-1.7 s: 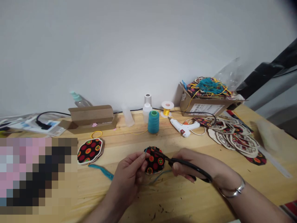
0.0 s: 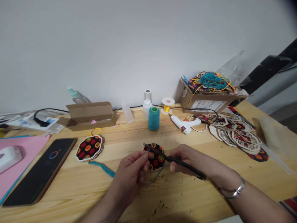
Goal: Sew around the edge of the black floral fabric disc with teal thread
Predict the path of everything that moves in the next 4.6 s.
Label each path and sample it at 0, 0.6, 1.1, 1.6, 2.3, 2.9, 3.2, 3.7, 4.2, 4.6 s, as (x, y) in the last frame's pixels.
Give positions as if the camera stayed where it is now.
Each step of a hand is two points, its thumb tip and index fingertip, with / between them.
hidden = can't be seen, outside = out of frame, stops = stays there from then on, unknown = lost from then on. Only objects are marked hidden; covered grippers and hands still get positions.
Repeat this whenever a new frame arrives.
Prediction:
large black scissors: (175, 160) (206, 165) (215, 160) (218, 161) stops
teal thread strand: (156, 177) (154, 175) (154, 175) (152, 176) (153, 176) (153, 175) (152, 176) (149, 179) (151, 178) (150, 174)
left hand: (150, 152)/(152, 156) (143, 149)/(144, 152) (143, 149)/(144, 152) (143, 148)/(143, 152) (143, 149)/(144, 152) (144, 149)/(144, 154) (143, 149)/(144, 154) (142, 148)/(147, 152) (145, 149)/(150, 153) (138, 146)/(141, 147)
right hand: (166, 171)/(179, 173) (208, 164)/(210, 167) (210, 152)/(214, 155) (157, 151)/(156, 153) (155, 149)/(154, 153) (181, 54)/(183, 66) unknown

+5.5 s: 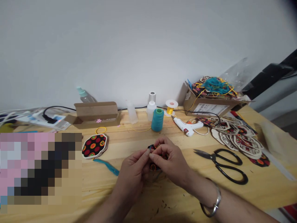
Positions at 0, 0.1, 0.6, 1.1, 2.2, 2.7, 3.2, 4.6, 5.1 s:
teal thread strand: (155, 177) (155, 177) (156, 178) (152, 153) (157, 178) (157, 176) (157, 175) (153, 165) (153, 179)
left hand: (152, 150)/(155, 154) (152, 150)/(155, 154) (152, 152)/(155, 158) (151, 150)/(154, 156) (154, 152)/(155, 166) (154, 152)/(154, 161) (156, 154)/(157, 165) (154, 154)/(157, 157) (154, 153)/(155, 155)
right hand: (152, 155)/(154, 160) (152, 155)/(154, 161) (154, 155)/(154, 160) (154, 157)/(151, 160) (154, 151)/(154, 154) (156, 145)/(153, 145) (155, 150)/(156, 152) (159, 197)/(156, 207) outside

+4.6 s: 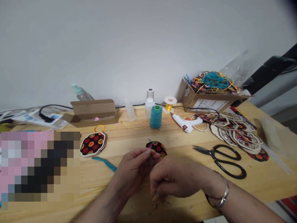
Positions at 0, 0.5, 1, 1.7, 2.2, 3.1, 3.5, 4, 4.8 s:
large black scissors: (220, 158) (220, 158) (220, 158) (220, 158) (220, 158) (218, 156) (218, 158) (200, 174) (173, 160)
teal thread strand: (151, 162) (151, 176) (151, 186) (149, 191) stops
left hand: (152, 151)/(155, 154) (152, 150)/(153, 152) (152, 151)/(152, 153) (149, 150)/(149, 155) (152, 151)/(153, 155) (152, 151)/(152, 154) stops
right hand: (157, 193)/(154, 203) outside outside (149, 150)/(155, 158) (149, 149)/(150, 151) (225, 166)/(214, 155) (227, 163)/(217, 154) (190, 181)/(188, 177) (163, 165)/(175, 171)

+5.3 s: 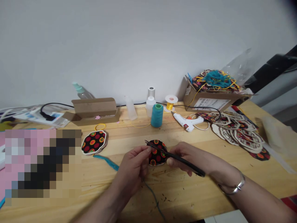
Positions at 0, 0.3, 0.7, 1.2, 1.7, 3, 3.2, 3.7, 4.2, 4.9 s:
large black scissors: (175, 158) (175, 158) (174, 157) (193, 187) (226, 165) stops
teal thread strand: (151, 190) (151, 190) (151, 190) (150, 189) (151, 189) (153, 189) (153, 188) (152, 182) (151, 182) (148, 179)
left hand: (152, 147)/(153, 151) (152, 147)/(153, 151) (153, 147)/(153, 151) (149, 145)/(149, 147) (138, 140)/(152, 145) (155, 151)/(158, 148) (156, 151)/(159, 148) (148, 144)/(149, 146) stops
right hand: (167, 164)/(174, 169) (166, 163)/(174, 168) (166, 164)/(177, 169) (195, 196)/(199, 187) (224, 159)/(229, 166) (154, 147)/(154, 150) (155, 146)/(155, 150) (158, 141)/(157, 143) (156, 144)/(155, 146) (154, 114)/(157, 121)

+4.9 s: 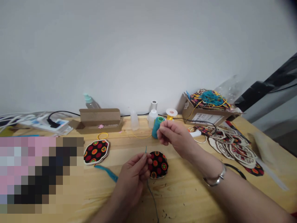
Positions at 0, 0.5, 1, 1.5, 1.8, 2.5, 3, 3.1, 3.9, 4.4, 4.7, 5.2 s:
teal thread strand: (151, 191) (150, 191) (151, 191) (153, 193) (155, 196) (154, 195) (153, 196) (153, 195) (152, 202) (173, 140) (163, 164) (156, 172)
left hand: (150, 155)/(151, 157) (151, 156)/(152, 158) (149, 154)/(151, 157) (150, 155)/(153, 158) (151, 157)/(154, 163) (154, 159)/(156, 164) (153, 160)/(157, 158) (153, 160)/(157, 158) (156, 160)/(161, 160) (147, 157)/(146, 149) (161, 165)/(169, 176) (158, 164)/(162, 169)

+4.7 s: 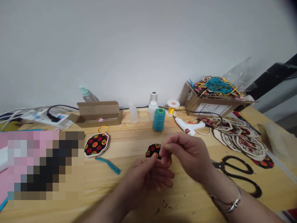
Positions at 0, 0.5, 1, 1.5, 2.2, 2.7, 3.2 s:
teal thread strand: (161, 157) (154, 166) (151, 171) (153, 189) (150, 198) stops
left hand: (159, 158)/(168, 170) (157, 157)/(161, 162) (153, 153)/(156, 157) (154, 153)/(155, 159) (154, 155)/(152, 168) (156, 156)/(159, 163) (156, 153)/(160, 154)
right hand: (164, 144)/(162, 152) (151, 195)/(145, 208) outside outside (149, 156)/(146, 157) (152, 149)/(154, 153) (152, 149)/(153, 152)

